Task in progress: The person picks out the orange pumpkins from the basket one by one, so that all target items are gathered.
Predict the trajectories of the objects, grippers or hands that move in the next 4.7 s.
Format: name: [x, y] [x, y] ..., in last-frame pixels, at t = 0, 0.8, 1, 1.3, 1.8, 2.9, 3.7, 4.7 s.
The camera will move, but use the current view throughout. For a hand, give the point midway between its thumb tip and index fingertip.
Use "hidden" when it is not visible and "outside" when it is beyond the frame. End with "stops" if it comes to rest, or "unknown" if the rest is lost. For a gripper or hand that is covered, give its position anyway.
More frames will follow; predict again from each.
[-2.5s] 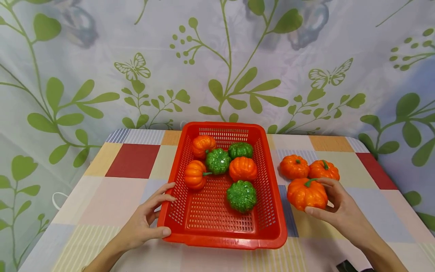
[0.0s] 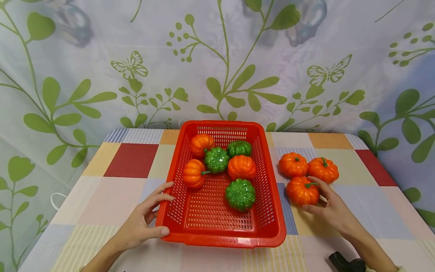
right hand: [307, 191] [320, 188] [324, 190] [313, 195] [286, 183] [210, 167] [184, 170] [194, 172]

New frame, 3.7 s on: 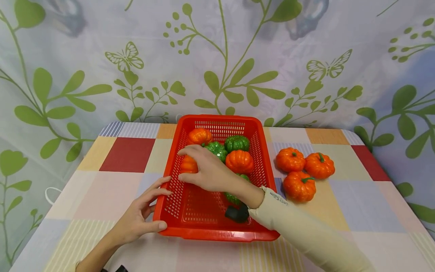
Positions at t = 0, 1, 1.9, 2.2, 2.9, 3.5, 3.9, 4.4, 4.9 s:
orange toy pumpkin: [190, 167] [192, 167] [189, 174] [188, 173] [194, 174] [210, 174] [226, 172] [239, 173] [254, 179]
right hand: [181, 166] [192, 168] [187, 173] [185, 172] [191, 169] [207, 170] [221, 171] [237, 173] [250, 175]

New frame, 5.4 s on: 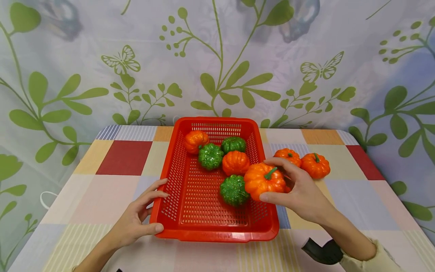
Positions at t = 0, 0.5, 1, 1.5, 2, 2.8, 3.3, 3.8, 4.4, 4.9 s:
orange toy pumpkin: [264, 182] [279, 183] [308, 186] [329, 189] [332, 190] [328, 192] stops
right hand: [266, 178] [281, 178] [313, 181] [334, 185] [336, 185] [331, 188] [331, 187] [331, 187] [332, 186] [339, 179]

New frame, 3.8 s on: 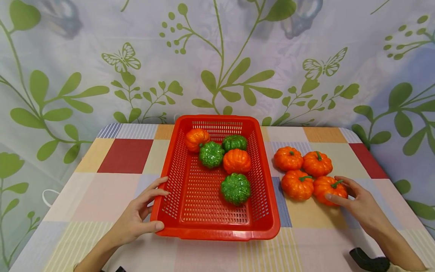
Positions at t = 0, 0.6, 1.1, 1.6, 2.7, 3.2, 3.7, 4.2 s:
right hand: [333, 186] [334, 185] [342, 178] [331, 172] [257, 158] [240, 156] [232, 154] [231, 155]

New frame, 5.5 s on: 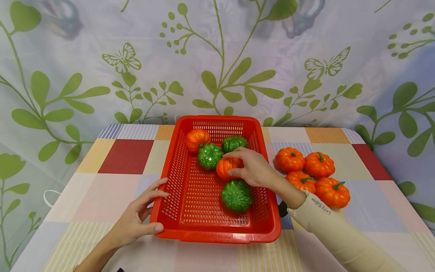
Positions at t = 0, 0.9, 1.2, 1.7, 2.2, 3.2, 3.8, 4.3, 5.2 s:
orange toy pumpkin: [230, 168] [225, 168] [228, 167] [238, 168] [248, 174] [266, 184] [282, 186] [295, 190] [303, 207]
right hand: [228, 165] [229, 164] [231, 163] [242, 167] [252, 173] [275, 190] [289, 189] [302, 199] [310, 209]

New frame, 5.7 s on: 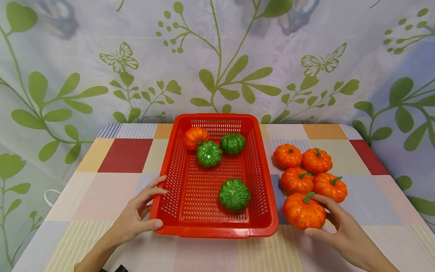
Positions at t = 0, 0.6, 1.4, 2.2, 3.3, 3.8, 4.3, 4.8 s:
right hand: [311, 214] [317, 216] [319, 220] [320, 218] [316, 197] [277, 183] [247, 161] [213, 141]

